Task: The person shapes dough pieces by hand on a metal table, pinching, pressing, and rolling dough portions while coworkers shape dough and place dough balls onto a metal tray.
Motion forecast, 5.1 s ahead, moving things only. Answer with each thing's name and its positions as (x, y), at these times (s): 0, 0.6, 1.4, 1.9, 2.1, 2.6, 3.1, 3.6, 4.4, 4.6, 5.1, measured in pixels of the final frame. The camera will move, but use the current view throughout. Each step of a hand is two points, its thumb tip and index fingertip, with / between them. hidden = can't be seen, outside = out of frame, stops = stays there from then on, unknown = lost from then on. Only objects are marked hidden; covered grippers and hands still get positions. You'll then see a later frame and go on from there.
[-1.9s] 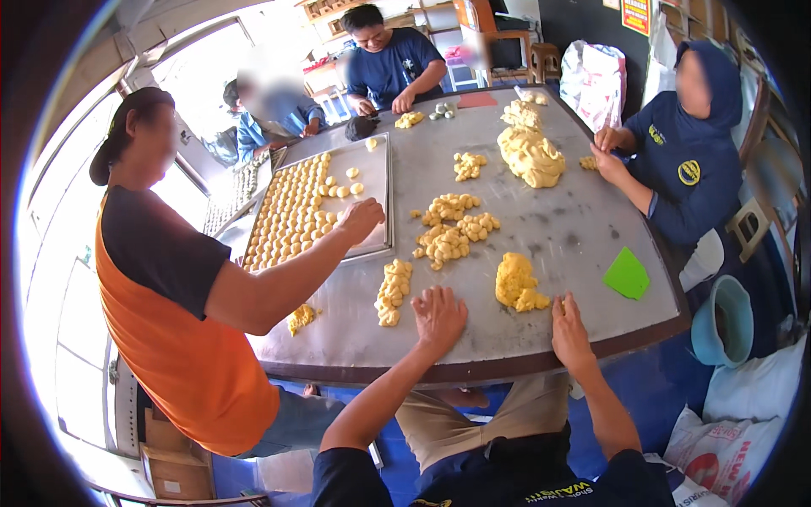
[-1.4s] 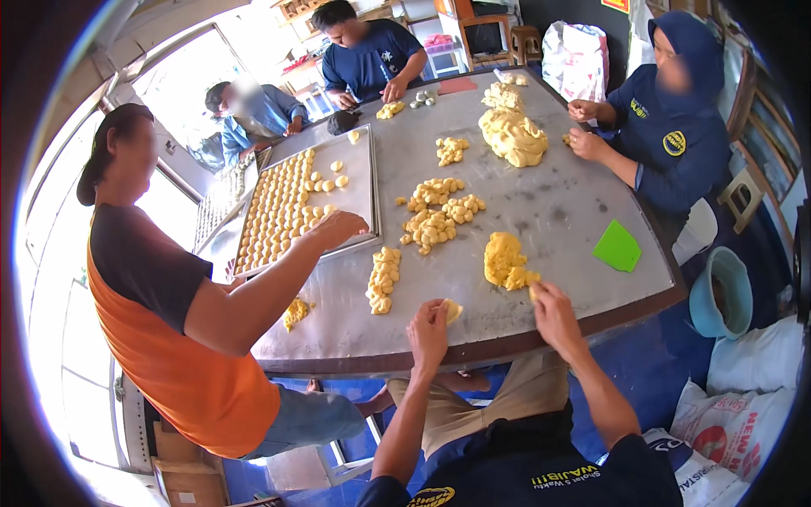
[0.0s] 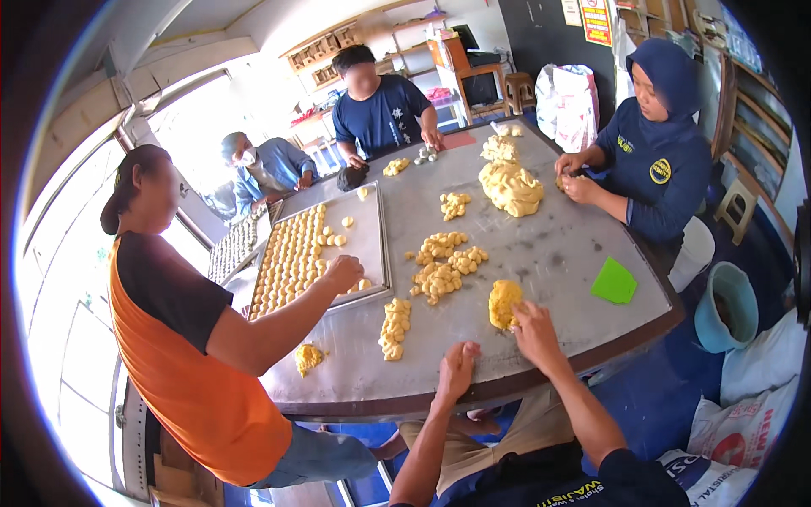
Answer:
small pale dough piece: hidden hidden (436, 359) (399, 349) (389, 319) (364, 244) (364, 244) hidden hidden hidden hidden
small pale dough piece: hidden hidden hidden hidden hidden (397, 347) hidden hidden (462, 358) (476, 345) (471, 356)
left hand: (474, 345)/(475, 349) (454, 351)/(450, 347) (428, 325)/(425, 323) (404, 345)/(396, 341) (371, 309)/(358, 305) (393, 346)/(385, 339) (460, 362)/(451, 363) (459, 330)/(450, 326) (452, 349)/(446, 346) (465, 337)/(465, 336) (479, 356)/(473, 352)
right hand: (509, 332)/(506, 315) (523, 333)/(519, 318) (521, 337)/(517, 313) (522, 330)/(522, 311) (513, 332)/(513, 312) (533, 330)/(521, 320) (538, 328)/(532, 312) (550, 326)/(540, 307) (547, 338)/(535, 321) (535, 335)/(527, 316) (475, 359)/(468, 346)

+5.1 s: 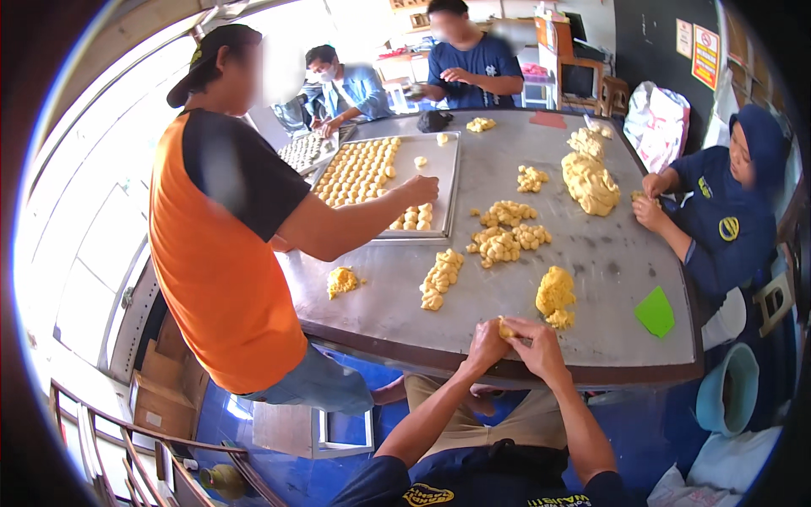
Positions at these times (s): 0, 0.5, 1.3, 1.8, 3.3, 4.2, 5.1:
small pale dough piece: (506, 330) (504, 326) (505, 340) hidden (474, 326) (474, 326) hidden
left hand: (513, 332)/(508, 326) (514, 332)/(512, 323) (518, 337)/(515, 326) (511, 316)/(510, 326) (481, 289)/(475, 284) (443, 304)/(429, 297) (441, 290)/(442, 283)
right hand: (512, 333)/(510, 318) (513, 323)/(517, 308) (514, 326)/(517, 303) (547, 311)/(561, 283) (556, 321)/(570, 298) (579, 324)/(579, 297) (578, 323)/(573, 307)

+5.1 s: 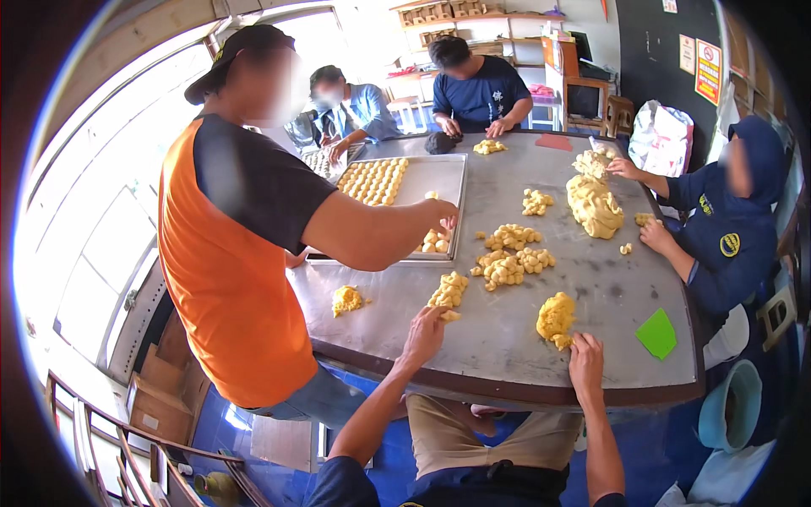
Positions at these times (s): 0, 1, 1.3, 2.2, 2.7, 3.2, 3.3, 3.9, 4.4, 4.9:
small pale dough piece: hidden hidden (477, 351) (480, 351) (482, 350) (497, 358) (504, 359) hidden hidden (418, 199)
left hand: (443, 313)/(444, 307) (451, 327)/(460, 314) (478, 353)/(480, 338) (493, 323)/(489, 316) (484, 338)/(481, 336) (510, 356)/(506, 352) (511, 358)/(508, 349) (515, 349)/(512, 354) (495, 335)/(500, 341) (480, 332)/(477, 320)
right hand: (579, 347)/(574, 331) (582, 346)/(575, 334) (581, 350)/(578, 336) (577, 363)/(567, 351) (535, 363)/(535, 346) (509, 361)/(506, 345) (509, 364)/(507, 347) (535, 343)/(540, 316) (562, 344)/(565, 330) (566, 347)/(570, 334)

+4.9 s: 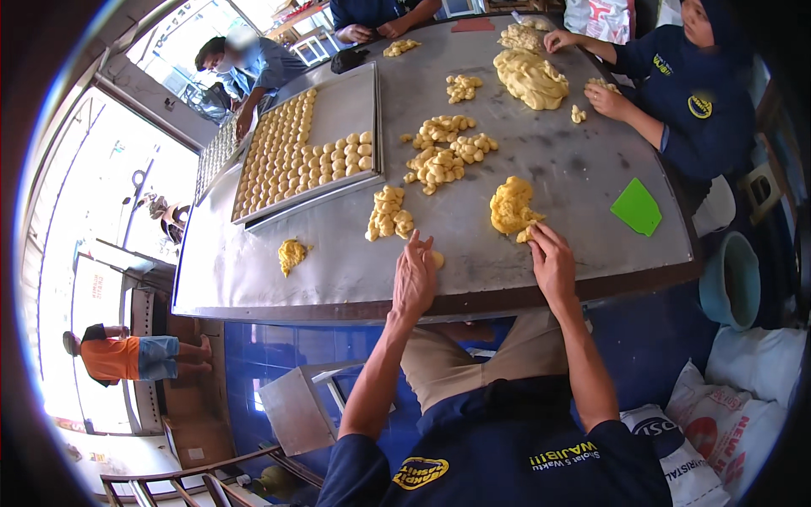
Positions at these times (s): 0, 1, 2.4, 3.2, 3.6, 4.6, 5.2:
small pale dough piece: hidden hidden (409, 258) (429, 264) (438, 267) (362, 180) (479, 251)
left hand: (430, 245)/(424, 233) (371, 232)/(358, 216) (413, 235)/(421, 234) (444, 261)/(432, 259) (447, 219)/(433, 205) (364, 174)/(376, 175) (476, 245)/(480, 239)

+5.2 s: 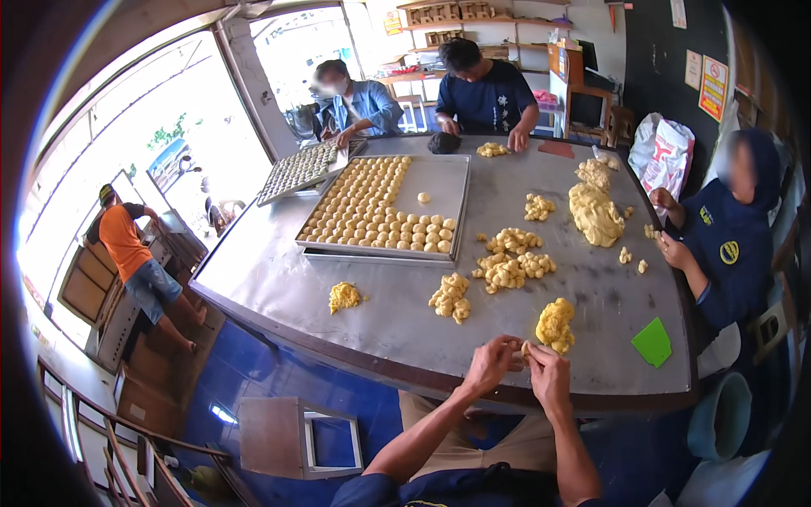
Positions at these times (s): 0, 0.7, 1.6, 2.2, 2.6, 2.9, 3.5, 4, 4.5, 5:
small pale dough piece: (522, 351) (510, 358) (492, 355) (479, 353) (478, 372) (431, 197) stops
left hand: (522, 345)/(524, 342) (520, 362)/(513, 352) (499, 352)/(500, 353) (485, 310)/(480, 316) (472, 353)/(481, 335) (457, 284)/(456, 272) (449, 304)/(450, 300) (504, 329)/(492, 314) (491, 333)/(484, 320) (509, 344)/(509, 340)
right hand: (531, 354)/(532, 341) (521, 351)/(523, 339) (566, 341)/(569, 334) (566, 339)/(568, 330) (568, 344)/(568, 337) (557, 342)/(565, 331) (567, 357)/(567, 341) (567, 356)/(568, 340) (584, 354)/(583, 336) (540, 362)/(542, 345)

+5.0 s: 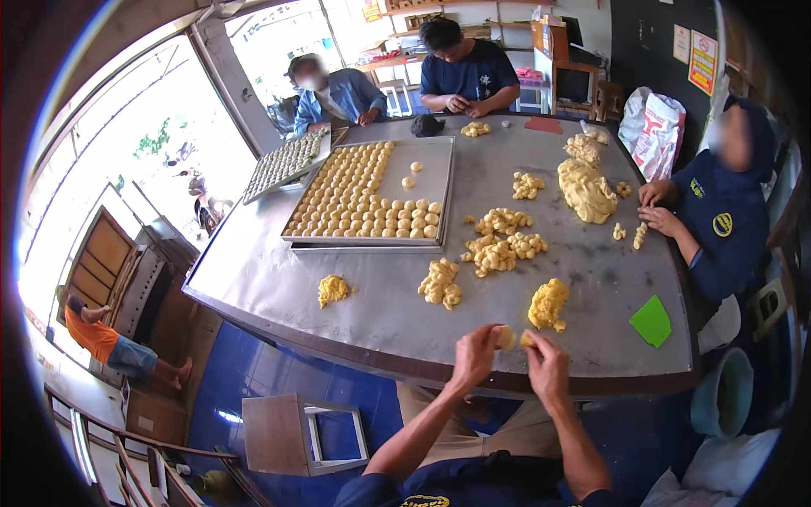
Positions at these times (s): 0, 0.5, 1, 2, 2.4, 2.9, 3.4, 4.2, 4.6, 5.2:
small pale dough piece: (504, 337) (505, 339) (495, 339) (473, 338) (473, 338) (411, 229) (397, 189) stops
left hand: (499, 329)/(500, 324) (503, 346)/(500, 334) (498, 340)/(496, 337) (463, 329)/(462, 322) (477, 294)/(469, 293) (428, 285)/(430, 265) (453, 290)/(450, 290) (442, 321)/(449, 303) (480, 327)/(471, 314) (497, 313)/(489, 298)
right hand: (533, 345)/(534, 328) (508, 349)/(505, 336) (522, 332)/(530, 300) (561, 313)/(570, 282) (562, 318)/(560, 304) (558, 322)/(571, 304) (570, 326)/(569, 315) (572, 341)/(568, 325) (571, 328)/(566, 322) (570, 332)/(565, 321)

